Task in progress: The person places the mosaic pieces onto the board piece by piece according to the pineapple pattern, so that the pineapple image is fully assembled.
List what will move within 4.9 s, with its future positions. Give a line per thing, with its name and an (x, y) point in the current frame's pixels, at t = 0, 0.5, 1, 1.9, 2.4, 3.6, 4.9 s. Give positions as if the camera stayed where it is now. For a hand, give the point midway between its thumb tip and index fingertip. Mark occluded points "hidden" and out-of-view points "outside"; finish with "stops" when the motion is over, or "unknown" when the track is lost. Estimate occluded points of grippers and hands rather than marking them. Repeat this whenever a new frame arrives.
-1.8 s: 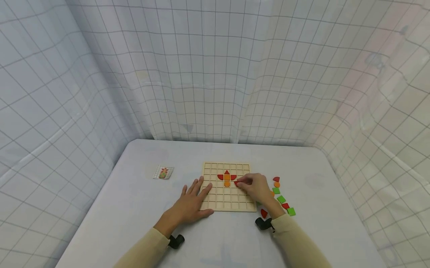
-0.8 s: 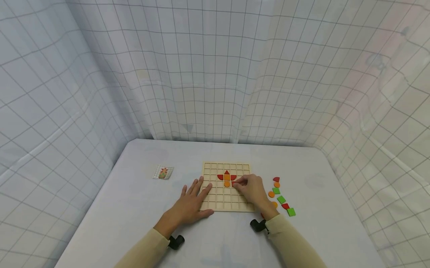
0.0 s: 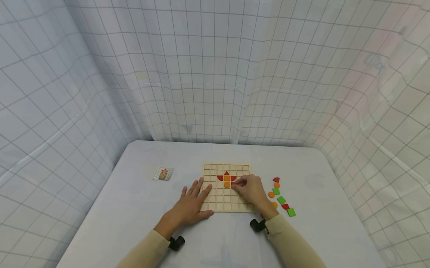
red quarter-circle mosaic piece: (276, 179) (276, 179) (276, 180) (275, 180) (271, 181) (245, 179) (221, 182)
right hand: (227, 186) (240, 181) (258, 179) (265, 181) (261, 182) (237, 181) (213, 183)

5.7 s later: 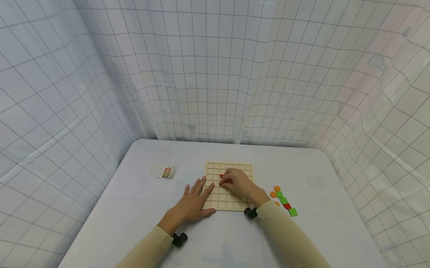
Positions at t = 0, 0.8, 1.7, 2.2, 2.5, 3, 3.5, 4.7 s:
right hand: (213, 186) (215, 185) (224, 182) (244, 184) (257, 188) (264, 195) (264, 196) (273, 194)

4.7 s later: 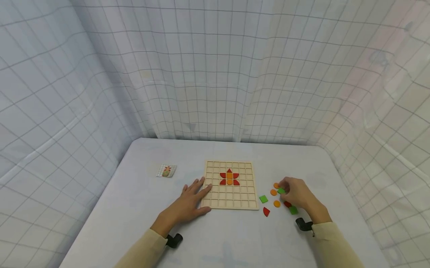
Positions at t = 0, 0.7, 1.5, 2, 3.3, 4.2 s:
green square mosaic piece: (282, 191) (277, 187) (247, 189) (234, 190) (229, 188) (229, 188)
right hand: (273, 192) (269, 189) (240, 189) (229, 190) (222, 190) (237, 185)

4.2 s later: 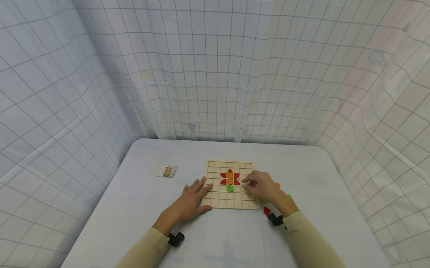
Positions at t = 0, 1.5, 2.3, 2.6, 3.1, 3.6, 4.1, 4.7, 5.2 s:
orange round mosaic piece: hidden (274, 193) (272, 191) (267, 189) (255, 189) (244, 189) (240, 190) stops
right hand: (237, 185) (265, 194) (264, 191) (260, 190) (247, 190) (236, 191) (232, 191) stops

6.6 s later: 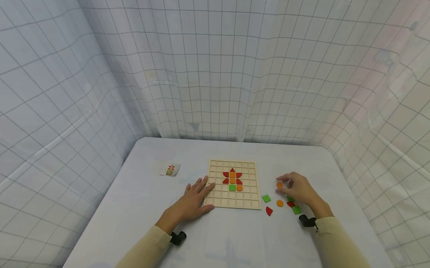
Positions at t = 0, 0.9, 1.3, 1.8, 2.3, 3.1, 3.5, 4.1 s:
orange round mosaic piece: (280, 185) (278, 186) (278, 186) (273, 185) (263, 185) (240, 187) (231, 188) (226, 188)
right hand: (270, 186) (270, 188) (270, 187) (266, 186) (256, 186) (232, 188) (224, 189) (220, 189)

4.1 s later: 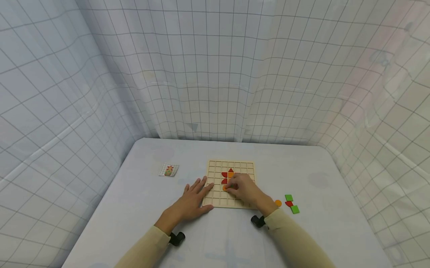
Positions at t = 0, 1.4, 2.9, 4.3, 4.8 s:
orange round mosaic piece: (278, 203) hidden (278, 203) (276, 200) (269, 197)
right hand: (218, 190) (228, 187) (270, 203) (270, 201) (263, 198)

